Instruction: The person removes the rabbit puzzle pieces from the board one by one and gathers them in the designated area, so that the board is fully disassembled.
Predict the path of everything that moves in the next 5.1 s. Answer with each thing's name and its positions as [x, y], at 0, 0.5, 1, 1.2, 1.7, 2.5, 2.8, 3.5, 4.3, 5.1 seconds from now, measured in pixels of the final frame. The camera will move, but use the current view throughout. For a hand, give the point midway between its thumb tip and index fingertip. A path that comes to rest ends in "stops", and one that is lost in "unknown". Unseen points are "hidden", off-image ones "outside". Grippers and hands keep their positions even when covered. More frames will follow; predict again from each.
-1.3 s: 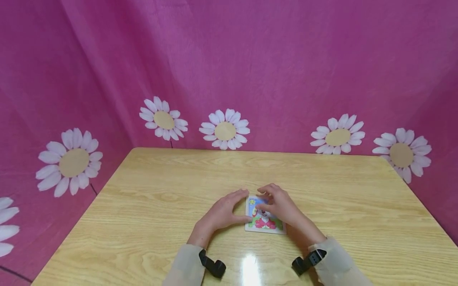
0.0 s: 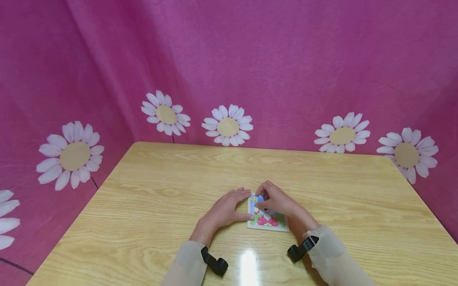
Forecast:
blue puzzle piece with yellow sun: [255, 199] [255, 199] [255, 198] [254, 198] [257, 197] [270, 199] [276, 199] [291, 202] [298, 202] [297, 203]
right hand: [257, 196] [257, 197] [258, 195] [259, 195] [261, 193] [274, 195] [280, 196] [295, 197] stops

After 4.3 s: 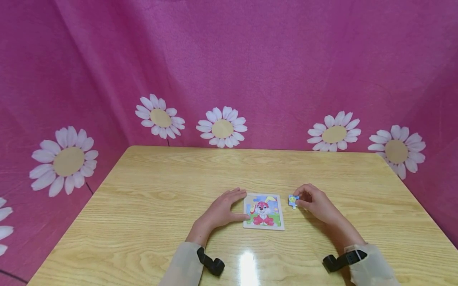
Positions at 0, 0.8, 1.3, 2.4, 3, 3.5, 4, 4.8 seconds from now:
right hand: [295, 195] [292, 195] [277, 196] [258, 198] [258, 199] [258, 196] [260, 195] [261, 193]

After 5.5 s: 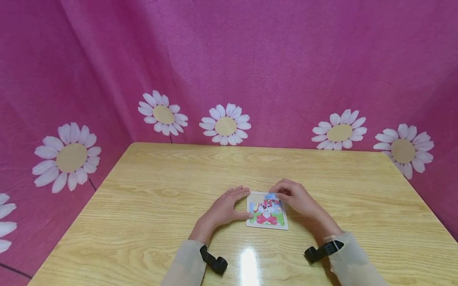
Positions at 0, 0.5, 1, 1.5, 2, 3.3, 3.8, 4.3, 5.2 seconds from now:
blue puzzle piece with pink patch: [270, 197] [282, 198] [294, 198] [305, 200] [311, 200] [311, 202] [313, 201] stops
right hand: [273, 191] [284, 192] [295, 193] [306, 193] [312, 194] [307, 193] [286, 196] [274, 199] [274, 200]

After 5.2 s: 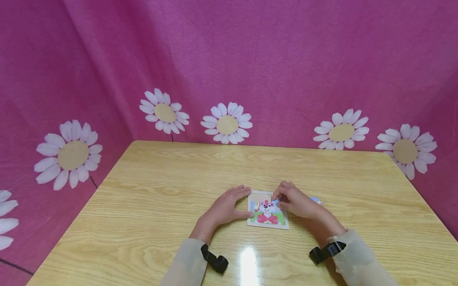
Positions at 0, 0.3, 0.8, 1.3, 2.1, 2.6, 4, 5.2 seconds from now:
blue puzzle piece with pale yellow corner: hidden [277, 196] [277, 197] [277, 197] [292, 198] [304, 199] [332, 203] [332, 203]
right hand: [275, 199] [275, 196] [277, 195] [277, 190] [291, 190] [304, 191] [330, 195] [324, 192]

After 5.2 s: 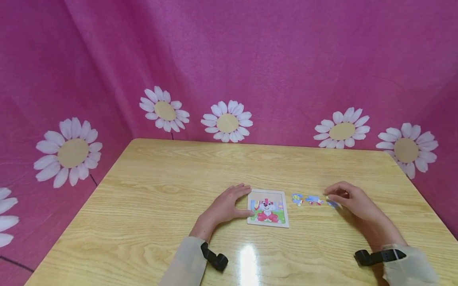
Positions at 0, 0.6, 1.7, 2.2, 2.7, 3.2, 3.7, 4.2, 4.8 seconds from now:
blue puzzle piece with rabbit ear: [255, 205] [255, 205] [255, 205] [256, 204] [255, 204] [259, 204] [275, 204] [288, 206] [298, 209]
right hand: [324, 191] [291, 192] [257, 200] [257, 200] [257, 199] [261, 197] [275, 198] [287, 200] [298, 202]

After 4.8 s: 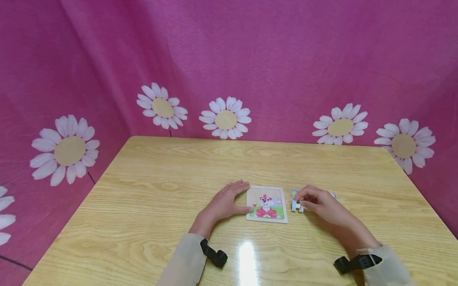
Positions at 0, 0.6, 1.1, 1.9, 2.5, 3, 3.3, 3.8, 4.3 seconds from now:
right hand: [297, 199] [299, 201] [298, 201] [274, 198] [267, 198] stops

